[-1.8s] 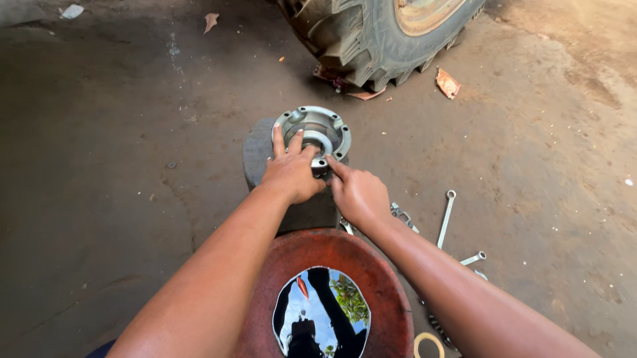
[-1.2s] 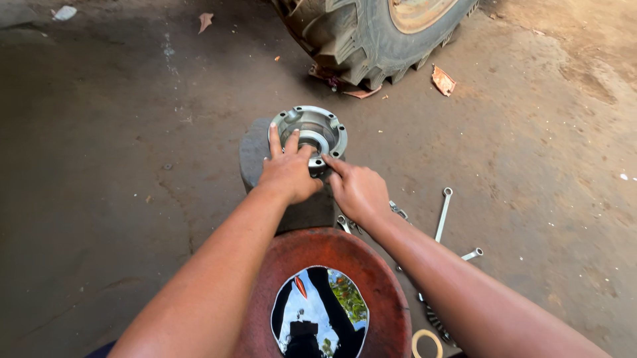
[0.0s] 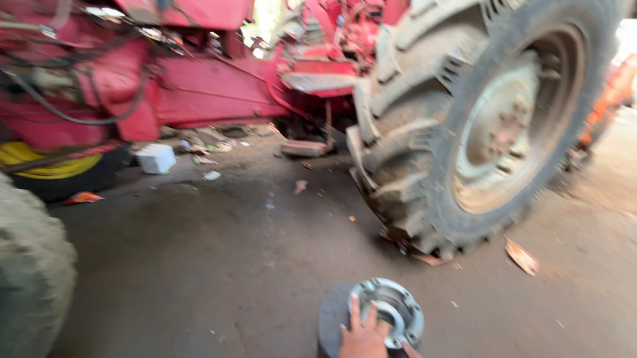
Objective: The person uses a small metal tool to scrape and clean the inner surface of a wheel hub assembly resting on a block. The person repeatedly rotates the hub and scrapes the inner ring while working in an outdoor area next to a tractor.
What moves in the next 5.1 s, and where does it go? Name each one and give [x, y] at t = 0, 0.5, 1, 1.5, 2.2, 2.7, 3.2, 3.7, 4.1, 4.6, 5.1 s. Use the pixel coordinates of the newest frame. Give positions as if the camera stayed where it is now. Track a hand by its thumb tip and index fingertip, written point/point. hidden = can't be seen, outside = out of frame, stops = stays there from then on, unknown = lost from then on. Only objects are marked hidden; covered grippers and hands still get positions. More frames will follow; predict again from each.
round silver wheel hub housing: [385, 314] [344, 229] [340, 221] [340, 214] [343, 221] [344, 224] [339, 218] [344, 223] [348, 225] [341, 225] [340, 224]
small metal scraping tool: hidden [362, 255] [358, 248] [357, 234] [358, 244] [361, 249] [354, 240] [361, 248] [365, 249] [357, 251] [355, 242]
left hand: [390, 342]/[386, 322] [352, 278]/[346, 235] [353, 272]/[346, 227] [350, 269]/[344, 226] [353, 271]/[346, 230] [353, 272]/[346, 230] [352, 271]/[344, 230] [352, 271]/[345, 229] [352, 272]/[345, 230] [352, 274]/[345, 232] [351, 276]/[344, 236]
right hand: [421, 351]/[412, 330] [371, 276]/[361, 255] [368, 267]/[361, 246] [369, 256]/[359, 238] [364, 258]/[361, 247] [369, 260]/[360, 246] [365, 260]/[359, 247] [364, 263]/[358, 246] [366, 264]/[359, 248] stops

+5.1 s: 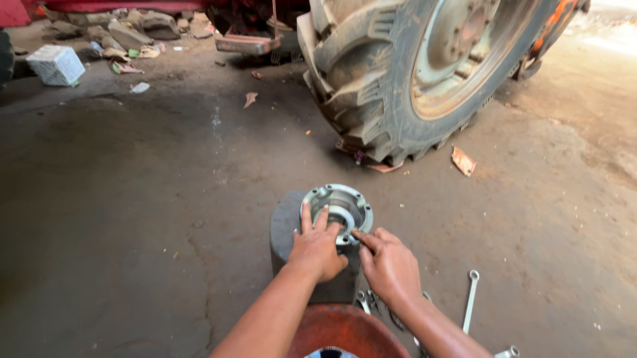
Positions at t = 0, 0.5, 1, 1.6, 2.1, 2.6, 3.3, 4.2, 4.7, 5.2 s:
small metal scraping tool: [351, 233] [357, 239] [356, 238] [357, 241] [348, 231] [360, 247] [358, 239] [353, 234] [354, 237] [356, 244]

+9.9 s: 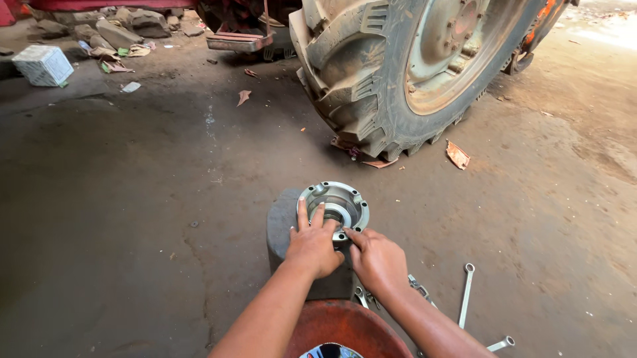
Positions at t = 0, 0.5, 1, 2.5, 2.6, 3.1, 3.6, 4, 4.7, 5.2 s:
small metal scraping tool: [344, 230] [352, 243] [347, 207] [345, 225] [350, 235] [345, 236] stops
left hand: [341, 263]/[337, 225] [341, 262]/[337, 225] [350, 257]/[336, 232] [350, 256]/[338, 224] [348, 257]/[338, 225] [340, 254]/[338, 222] stops
right hand: [358, 254]/[350, 237] [368, 260]/[357, 241] [361, 222]/[351, 207] [358, 244]/[349, 228] [358, 246]/[348, 229] [356, 253]/[348, 238] [347, 244]/[340, 229] [350, 250]/[342, 234] [351, 248]/[344, 232] [351, 253]/[343, 234]

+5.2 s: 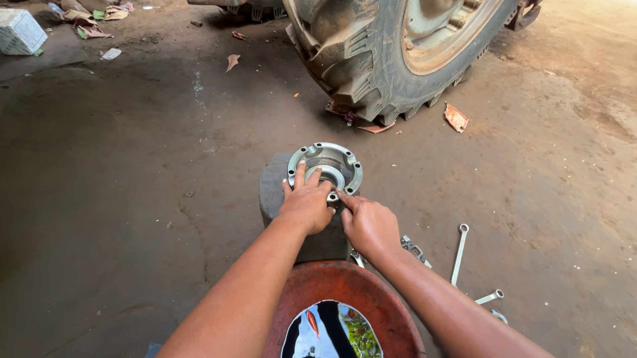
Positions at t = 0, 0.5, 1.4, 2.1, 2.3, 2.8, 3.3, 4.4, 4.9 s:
small metal scraping tool: [338, 193] [337, 191] [337, 190] [337, 194] [332, 190] [333, 192] [331, 182] [331, 186] [335, 194]

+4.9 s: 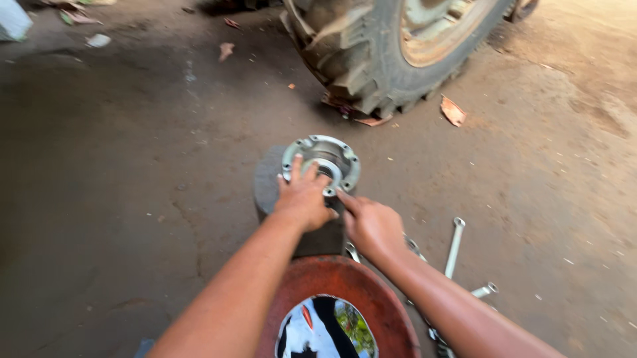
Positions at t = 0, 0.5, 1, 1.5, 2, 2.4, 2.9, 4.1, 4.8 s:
small metal scraping tool: [337, 191] [335, 181] [339, 189] [346, 186] [341, 186] [340, 190] [338, 178] [342, 189] [343, 192]
right hand: [345, 204]/[335, 187] [347, 205]/[339, 190] [349, 208]/[339, 189] [359, 202]/[351, 186] [353, 204]/[345, 189] [349, 204]/[341, 186] [350, 203]/[341, 187] [350, 206]/[339, 187] [346, 208]/[337, 190]

